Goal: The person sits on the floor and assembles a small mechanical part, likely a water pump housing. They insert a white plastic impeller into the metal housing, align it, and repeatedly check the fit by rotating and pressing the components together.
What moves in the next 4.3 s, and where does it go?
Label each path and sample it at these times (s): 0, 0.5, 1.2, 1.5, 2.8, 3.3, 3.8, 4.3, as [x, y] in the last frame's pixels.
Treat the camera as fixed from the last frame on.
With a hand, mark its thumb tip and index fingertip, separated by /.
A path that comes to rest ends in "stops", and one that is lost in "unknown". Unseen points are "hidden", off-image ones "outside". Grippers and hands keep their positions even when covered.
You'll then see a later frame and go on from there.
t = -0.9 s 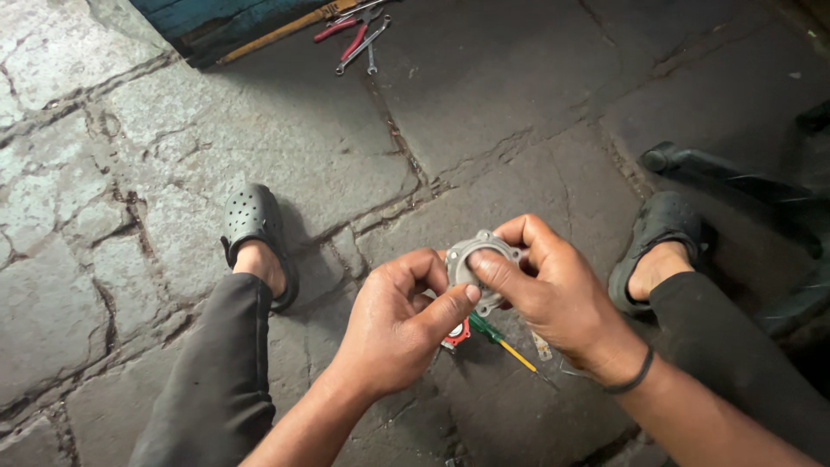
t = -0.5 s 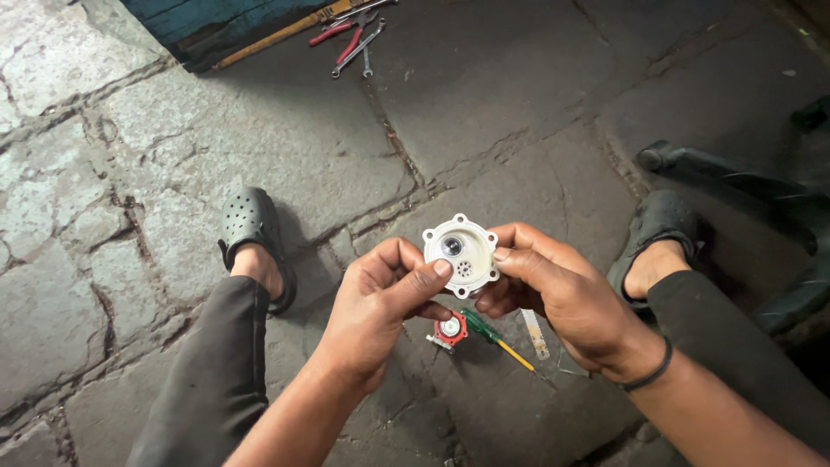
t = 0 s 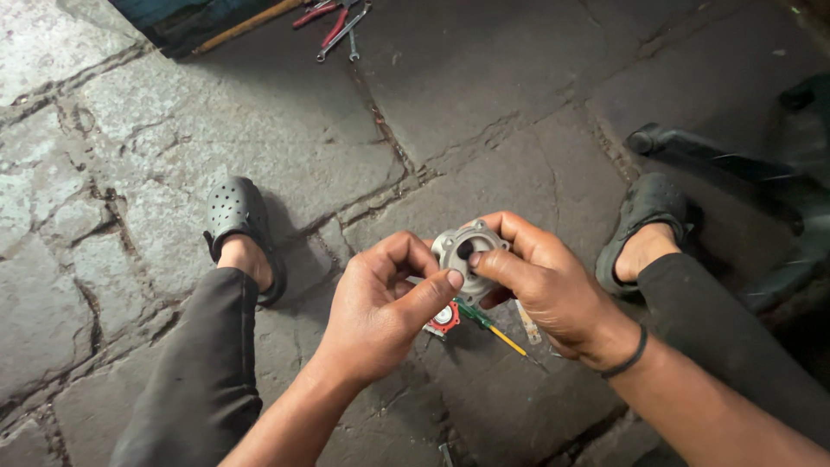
round grey metal pump housing: [471, 261] [477, 265] [477, 267] [477, 266] [473, 287] [463, 270] [460, 243] [467, 273]
left hand: [454, 279]/[438, 285] [459, 280]/[442, 288] [459, 280]/[443, 287] [459, 280]/[442, 288] [447, 273]/[436, 241] [434, 258]/[449, 242] [436, 250]/[440, 219] [439, 258]/[455, 224]
right hand: [479, 253]/[462, 242] [481, 255]/[460, 249] [477, 253]/[462, 244] [485, 253]/[462, 244] [488, 257]/[470, 251] [489, 247]/[497, 259] [495, 238]/[502, 252] [492, 242]/[463, 230]

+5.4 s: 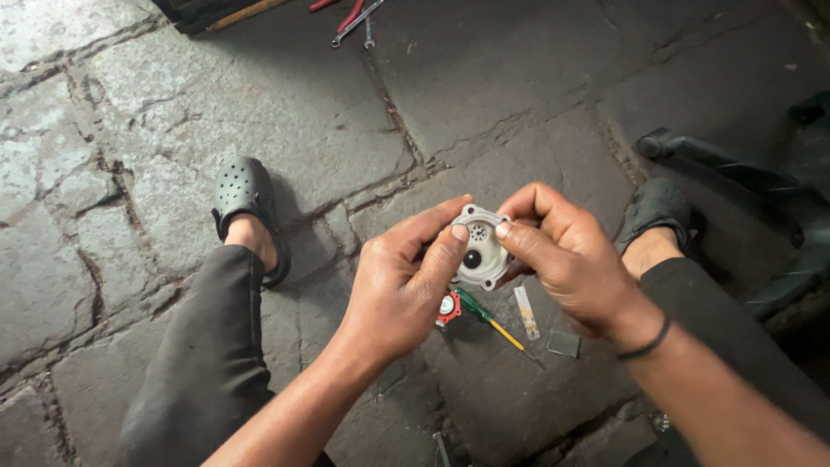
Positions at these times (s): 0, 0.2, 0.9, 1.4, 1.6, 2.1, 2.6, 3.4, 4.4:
round grey metal pump housing: [479, 248] [484, 263] [484, 257] [487, 269] [485, 246] [481, 265] [485, 252] stops
left hand: [463, 232]/[468, 203] [471, 237]/[480, 217] [467, 238]/[476, 203] [473, 248]/[468, 206] [475, 241]/[470, 200] [470, 245]/[476, 217] stops

